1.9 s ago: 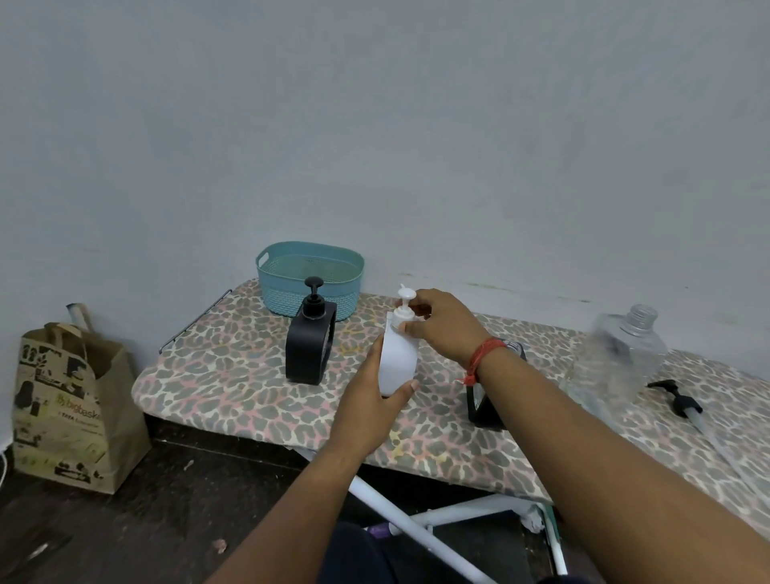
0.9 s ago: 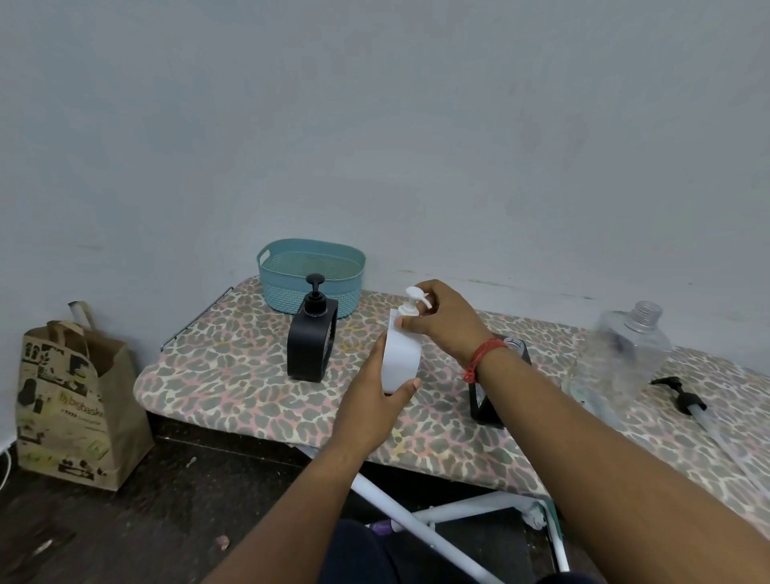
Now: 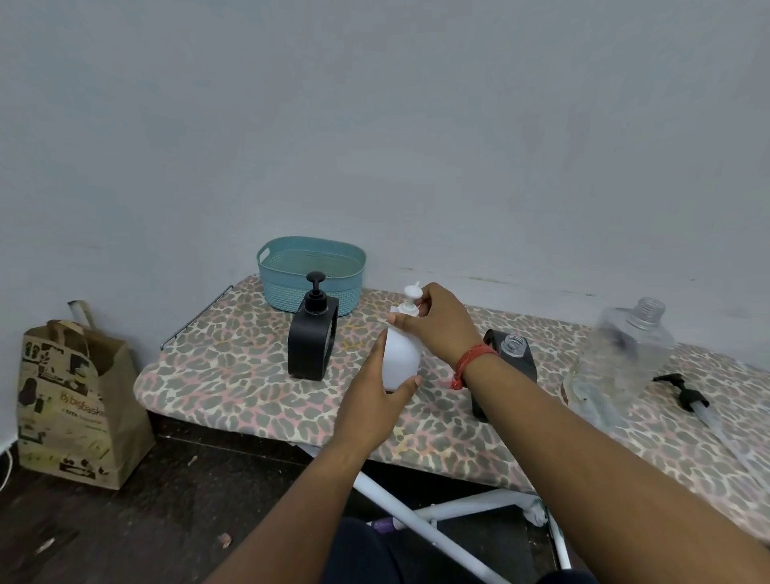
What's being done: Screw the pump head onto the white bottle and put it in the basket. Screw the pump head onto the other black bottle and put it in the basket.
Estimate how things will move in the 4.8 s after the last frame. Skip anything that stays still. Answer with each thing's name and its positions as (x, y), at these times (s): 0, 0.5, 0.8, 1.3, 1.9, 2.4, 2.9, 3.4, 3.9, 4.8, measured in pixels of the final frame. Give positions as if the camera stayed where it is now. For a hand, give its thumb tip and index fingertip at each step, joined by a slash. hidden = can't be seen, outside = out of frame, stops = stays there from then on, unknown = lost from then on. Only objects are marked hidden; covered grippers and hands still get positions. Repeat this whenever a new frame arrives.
black pump head with tube: hidden hidden hidden hidden hidden hidden hidden hidden (723, 404) (630, 333)
left hand: (419, 374)/(383, 326) (416, 373)/(386, 324) (415, 376)/(386, 323) (414, 375)/(385, 322) (413, 376)/(385, 322) (414, 376)/(383, 323) (411, 376)/(383, 324) (407, 389)/(377, 338) (509, 421)/(468, 344) (542, 397)/(484, 322)
right hand: (388, 314)/(412, 307) (395, 314)/(405, 303) (397, 318)/(415, 293) (394, 316)/(414, 288) (399, 310)/(412, 292) (398, 317)/(405, 295) (397, 317)/(410, 303) (435, 309)/(462, 272) (575, 330)/(596, 290) (623, 339)/(624, 330)

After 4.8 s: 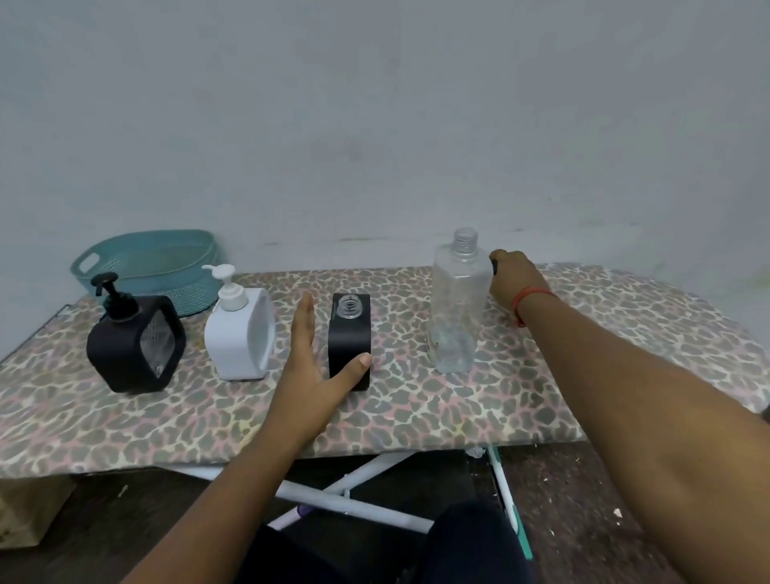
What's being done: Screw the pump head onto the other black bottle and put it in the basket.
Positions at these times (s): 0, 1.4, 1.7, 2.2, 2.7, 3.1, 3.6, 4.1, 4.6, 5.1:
black pump head with tube: (493, 265) (508, 155) (394, 193) (369, 212) (337, 270) (348, 285) stops
left hand: (369, 356)/(306, 289) (354, 379)/(275, 300) (351, 370)/(274, 293) (359, 363)/(298, 292) (366, 355)/(317, 291) (367, 356)/(319, 292) stops
right hand: (489, 271)/(493, 263) (492, 162)/(522, 137) (389, 200)/(411, 175) (366, 230)/(376, 207) (334, 293)/(339, 267) (336, 308)/(349, 285) (335, 307)/(359, 292) (341, 305)/(353, 293) (348, 306)/(350, 285) (347, 304)/(360, 281)

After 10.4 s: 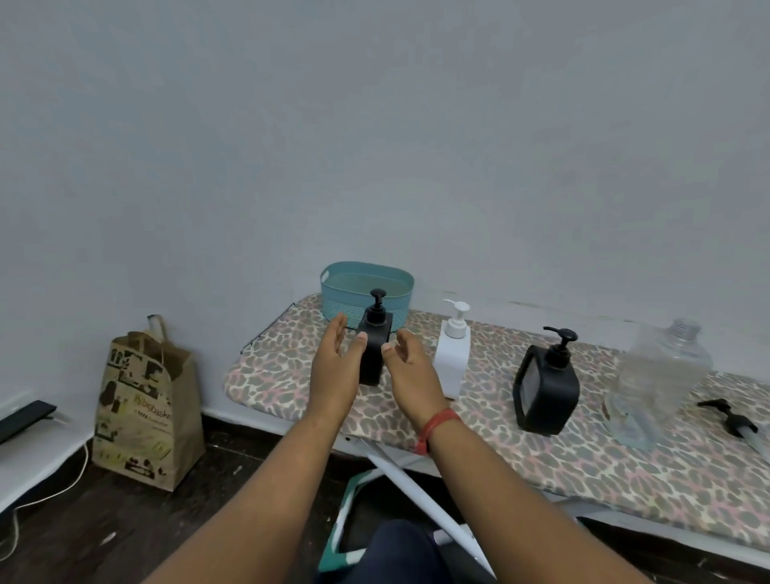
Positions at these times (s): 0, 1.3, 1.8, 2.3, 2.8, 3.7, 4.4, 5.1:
white dispenser bottle: (451, 360) (451, 360) (451, 360) (451, 360) (451, 360) (444, 354) (352, 246) (356, 280)
white pump head: (458, 315) (458, 315) (458, 315) (458, 315) (458, 315) (451, 313) (355, 206) (362, 248)
black dispenser bottle: (373, 347) (393, 266) (392, 285) (393, 287) (396, 280) stops
left hand: (363, 334)/(343, 313) (393, 253)/(391, 256) (388, 284)/(387, 270) (389, 282)/(382, 269) (395, 267)/(396, 258) (439, 338)/(451, 324) (348, 230)/(360, 229) (361, 271)/(367, 276)
right hand: (384, 343)/(392, 325) (399, 259)/(395, 259) (396, 280)/(397, 274) (407, 278)/(412, 275) (459, 227)/(457, 222) (455, 338)/(448, 325) (354, 228)/(356, 230) (365, 272)/(365, 265)

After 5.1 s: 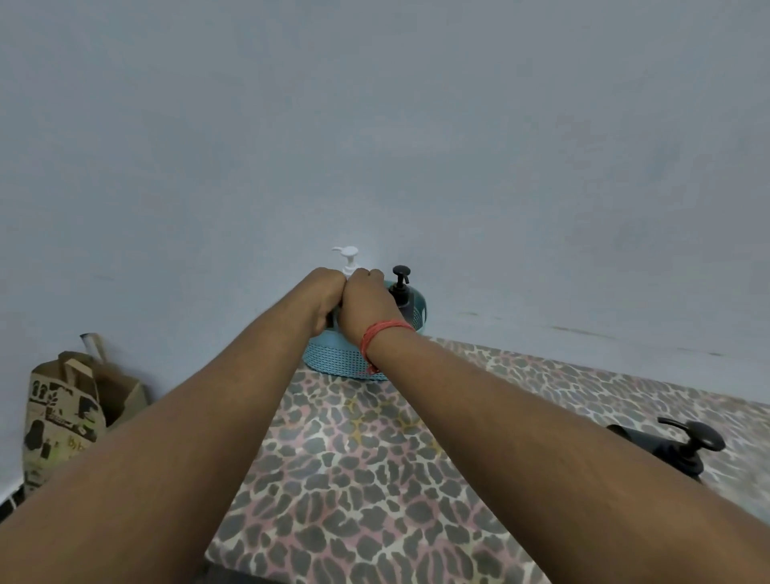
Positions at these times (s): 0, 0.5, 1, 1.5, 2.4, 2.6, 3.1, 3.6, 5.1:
white dispenser bottle: (342, 307) (345, 315) (360, 313) stops
white pump head: (349, 259) (359, 269) (363, 274) stops
black dispenser bottle: (656, 450) (656, 450) (656, 450) (656, 450) (666, 506) (654, 496) (461, 388) (296, 268) (327, 303)
black pump head with tube: (692, 447) (692, 447) (692, 447) (692, 447) (692, 447) (675, 436) (467, 319) (292, 205) (329, 273)
left hand: (349, 293)/(358, 298) (353, 302)/(359, 307) (347, 292)/(340, 289) (464, 395)/(443, 363) (679, 482)/(646, 435) (662, 472)/(632, 426) (459, 355)/(459, 324) (280, 235)/(309, 237) (317, 300)/(323, 300)
right hand: (354, 297)/(354, 283) (359, 309)/(356, 290) (411, 378)/(400, 354) (555, 494)/(548, 455) (696, 517)/(672, 470) (683, 506)/(658, 457) (468, 390)/(455, 354) (293, 257)/(295, 252) (339, 305)/(336, 302)

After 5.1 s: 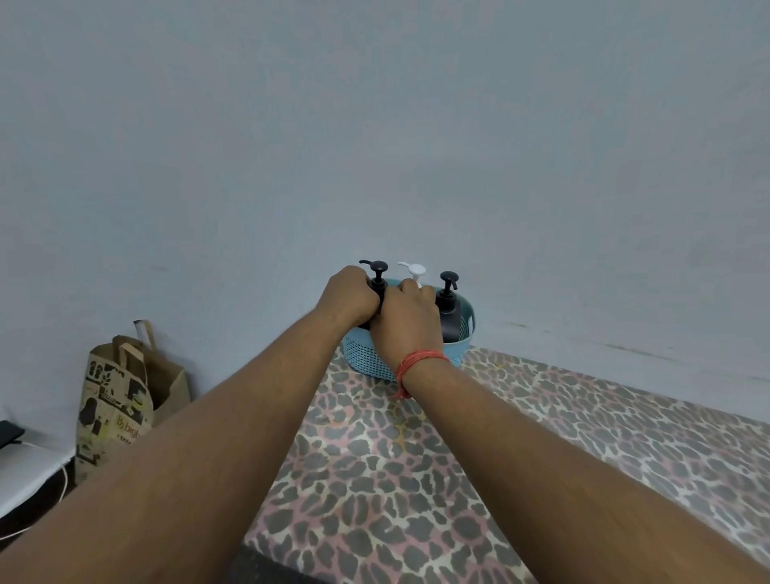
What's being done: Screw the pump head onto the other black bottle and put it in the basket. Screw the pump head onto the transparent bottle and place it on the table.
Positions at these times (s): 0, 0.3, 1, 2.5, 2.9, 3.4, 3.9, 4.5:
transparent plastic bottle: outside outside outside outside outside (713, 465) (702, 464) (705, 464)
left hand: (364, 302)/(369, 302) (366, 298)/(368, 304) (463, 428)/(429, 358) outside outside/(769, 455) (741, 540)/(660, 445) (724, 543)/(640, 446) (722, 542)/(642, 446)
right hand: (388, 308)/(384, 305) (389, 310)/(386, 308) (526, 476)/(545, 413) outside (750, 527)/(761, 483) (701, 526)/(729, 474) outside outside

